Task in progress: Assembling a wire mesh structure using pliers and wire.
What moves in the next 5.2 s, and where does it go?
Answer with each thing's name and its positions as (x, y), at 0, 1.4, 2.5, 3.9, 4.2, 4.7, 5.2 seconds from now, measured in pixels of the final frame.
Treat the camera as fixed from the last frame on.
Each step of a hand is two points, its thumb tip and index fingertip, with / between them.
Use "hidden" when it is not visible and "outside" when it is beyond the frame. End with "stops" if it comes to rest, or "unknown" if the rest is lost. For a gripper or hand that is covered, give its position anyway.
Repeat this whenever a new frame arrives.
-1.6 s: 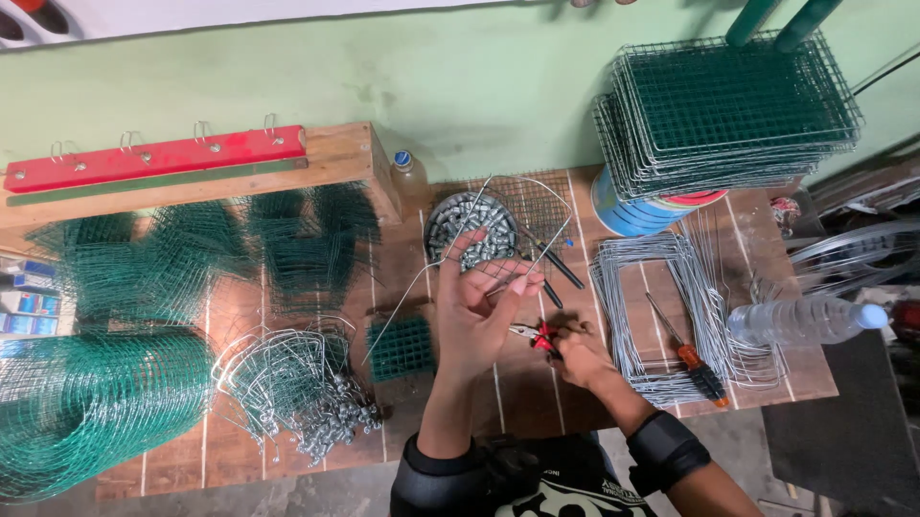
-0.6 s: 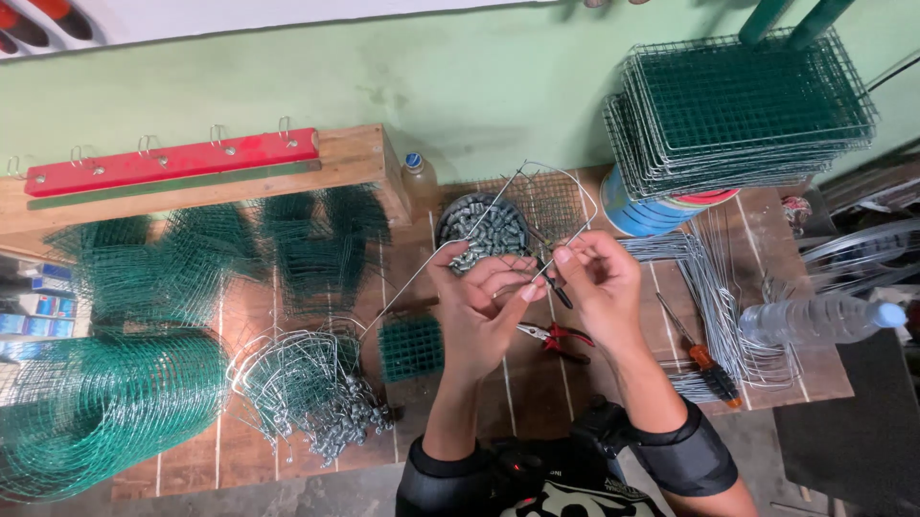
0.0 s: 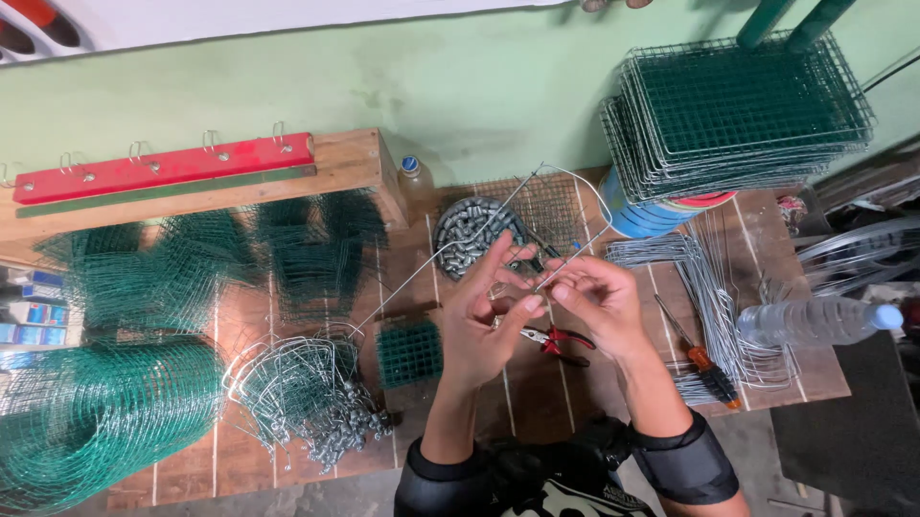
bent wire frame with small mesh piece: (529, 248) (544, 253) (546, 255) (559, 264) (564, 267) (579, 272) (584, 269)
left hand: (536, 300)/(506, 233) (548, 305)/(521, 243) (549, 308)/(531, 250) (556, 317)/(529, 250) (563, 322)/(537, 252) (580, 326)/(563, 261) (581, 325)/(563, 258)
right hand: (557, 291)/(551, 266) (570, 285)/(570, 261) (572, 277)/(562, 279) (604, 287)/(592, 281) (608, 297)/(593, 285) (613, 282)/(613, 282) (618, 284)/(618, 279)

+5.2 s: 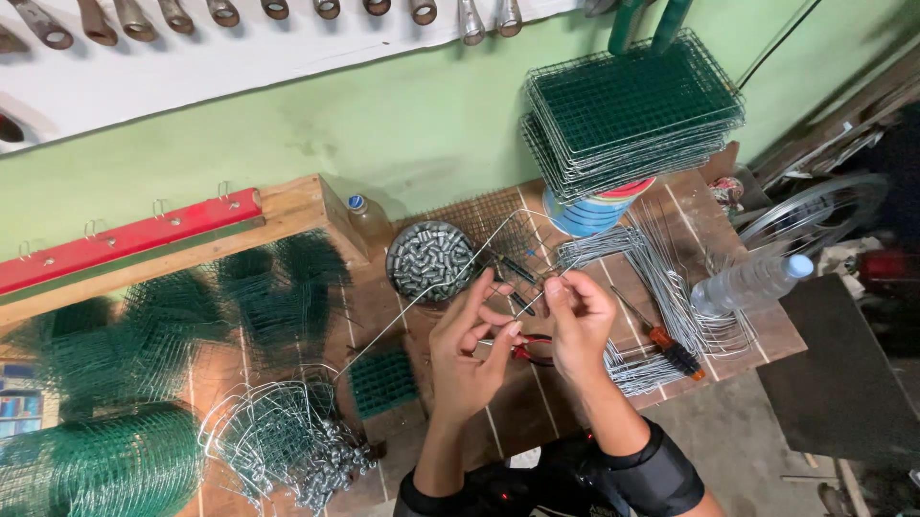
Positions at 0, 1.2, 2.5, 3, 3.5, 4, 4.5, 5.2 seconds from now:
bent wire frame with small mesh piece: (515, 276) (502, 277) (512, 281) (510, 282) (519, 283) (509, 285) (505, 292) (510, 301)
left hand: (517, 327)/(488, 269) (500, 324)/(473, 269) (512, 329)/(493, 274) (508, 328)/(486, 273) (497, 316)/(482, 277) (460, 300)/(453, 288) (460, 303)/(455, 294) (466, 314)/(468, 301)
right hand: (551, 285)/(551, 280) (544, 274)/(532, 270) (561, 273)/(554, 281) (565, 274)/(553, 277) (564, 273)/(563, 276) (559, 277)/(560, 281) (557, 282)/(557, 285) (563, 286)/(564, 288)

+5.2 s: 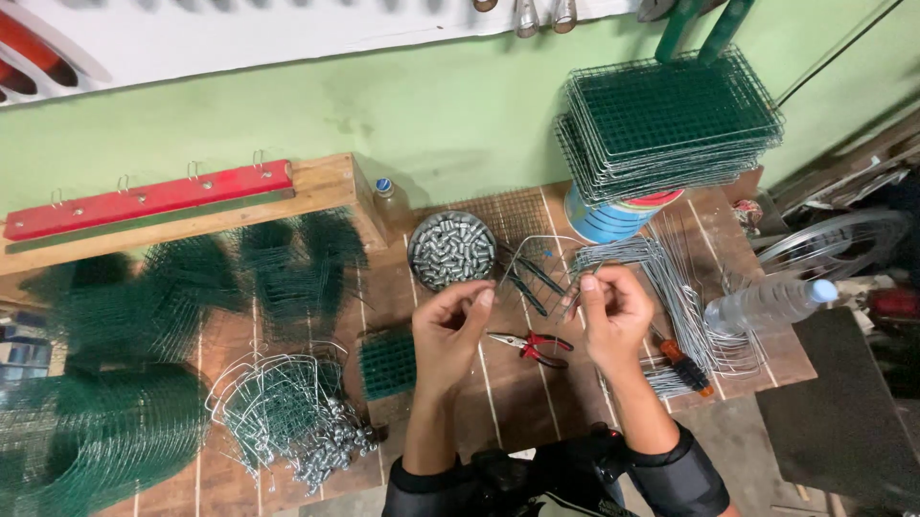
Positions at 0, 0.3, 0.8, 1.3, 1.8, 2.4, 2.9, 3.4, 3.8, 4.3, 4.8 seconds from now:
bent wire frame with small mesh piece: (532, 290) (529, 289) (526, 294) (525, 292) (523, 292) (503, 284) (547, 266) (559, 272) (553, 262) (519, 262) (505, 264)
left hand: (487, 298)/(490, 286) (488, 293)/(487, 288) (479, 299)/(483, 298) (481, 297)/(477, 304) (482, 300)/(478, 286) (466, 286)/(462, 284) (493, 281)/(508, 273) (529, 275)/(528, 274) (513, 262)/(520, 262) (485, 259)/(483, 262) (471, 264)/(466, 251)
right hand: (586, 280)/(586, 282) (577, 285)/(579, 286) (575, 290)/(577, 290) (569, 294)/(573, 296) (565, 291)/(567, 291) (533, 312)/(529, 311) (583, 292)/(578, 284) (596, 295)/(592, 287) (589, 283)/(586, 283) (548, 287)/(545, 287) (538, 288)/(534, 284)

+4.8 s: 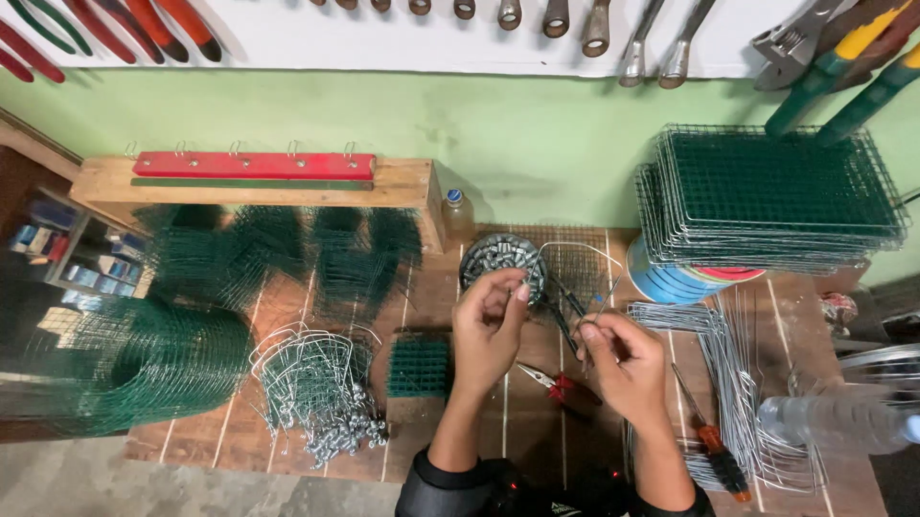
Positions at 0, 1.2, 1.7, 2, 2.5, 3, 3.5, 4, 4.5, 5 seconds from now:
bent wire frame with small mesh piece: (558, 299) (548, 312) (539, 314) (541, 315) (541, 313) (540, 314) (544, 319) (539, 320) (523, 322) (528, 323)
left hand: (523, 290)/(522, 275) (513, 299)/(526, 295) (511, 291)/(512, 299) (510, 294)/(517, 296) (512, 290)/(507, 280) (504, 293)/(511, 286) (514, 302)/(521, 300) (502, 306)/(511, 301) (493, 291)/(491, 294) (499, 292)/(499, 301)
right hand: (585, 332)/(582, 326) (584, 336)/(583, 331) (570, 343)/(568, 338) (570, 342)/(571, 336) (569, 347)/(564, 341) (572, 344)/(570, 341) (582, 348)/(579, 341) (571, 347)/(566, 341) (555, 349)/(554, 344) (555, 351)/(555, 344)

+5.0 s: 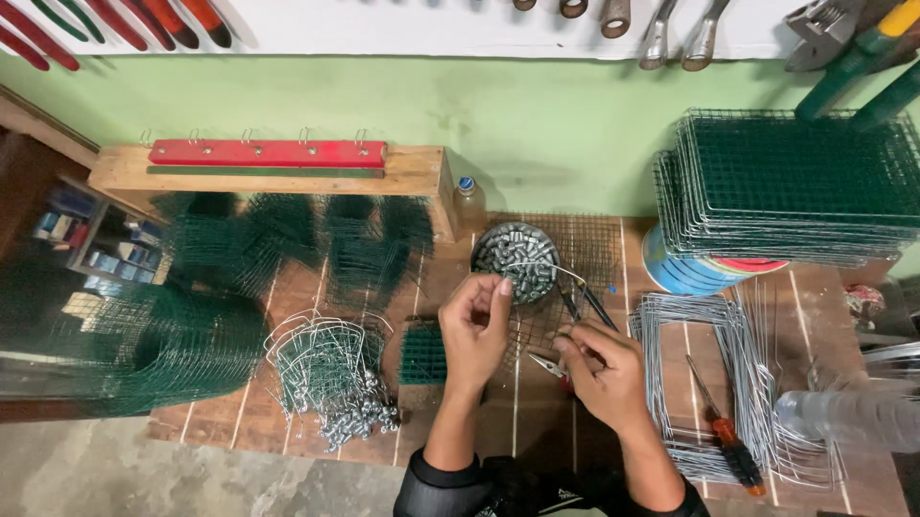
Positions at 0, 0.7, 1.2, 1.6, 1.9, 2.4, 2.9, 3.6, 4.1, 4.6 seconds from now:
bent wire frame with small mesh piece: (535, 313) (591, 329) (622, 349) (618, 352) (613, 343) (609, 342) (602, 337) (514, 318) (508, 309) (527, 303)
left hand: (505, 282)/(505, 291) (555, 347)/(556, 315) (580, 370)/(588, 329) (579, 379)/(588, 356) (569, 363)/(573, 329) (570, 353)/(573, 330) (562, 346)/(564, 325) (477, 330)/(477, 326) (470, 322)/(464, 312) (493, 325)/(488, 308)
right hand: (563, 341)/(562, 334) (621, 347)/(614, 346) (657, 367)/(647, 361) (654, 375)/(642, 368) (667, 367)/(645, 356) (639, 374)/(635, 370) (634, 365)/(631, 359) (557, 327)/(557, 322) (551, 320)/(545, 317) (585, 317)/(580, 316)

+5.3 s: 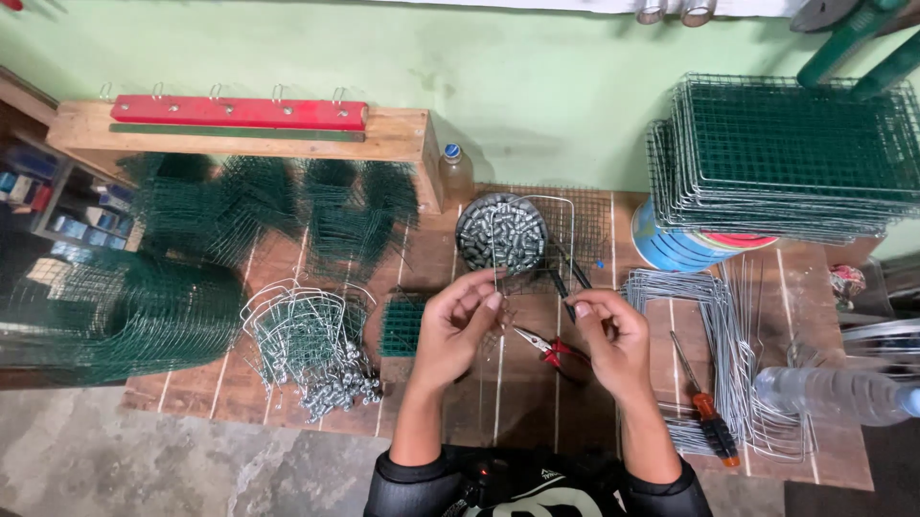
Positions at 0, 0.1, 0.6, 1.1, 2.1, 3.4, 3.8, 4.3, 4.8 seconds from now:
bent wire frame with small mesh piece: (532, 276) (528, 276) (505, 289) (500, 293) (488, 298) (492, 292) (513, 360) (497, 367) (479, 345)
left hand: (496, 302)/(501, 275) (496, 297)/(505, 278) (477, 277)/(496, 267) (469, 275)/(487, 269) (453, 277)/(501, 251) (425, 297)/(478, 237) (492, 325)/(527, 318) (517, 348)/(519, 341) (494, 313)/(501, 299)
right hand: (579, 308)/(573, 304) (575, 311)/(570, 306) (555, 322)/(550, 319) (552, 325)/(547, 320) (542, 328)/(540, 328) (565, 307)/(560, 308) (560, 334)/(555, 324) (548, 320)/(545, 296) (568, 365)/(580, 352)

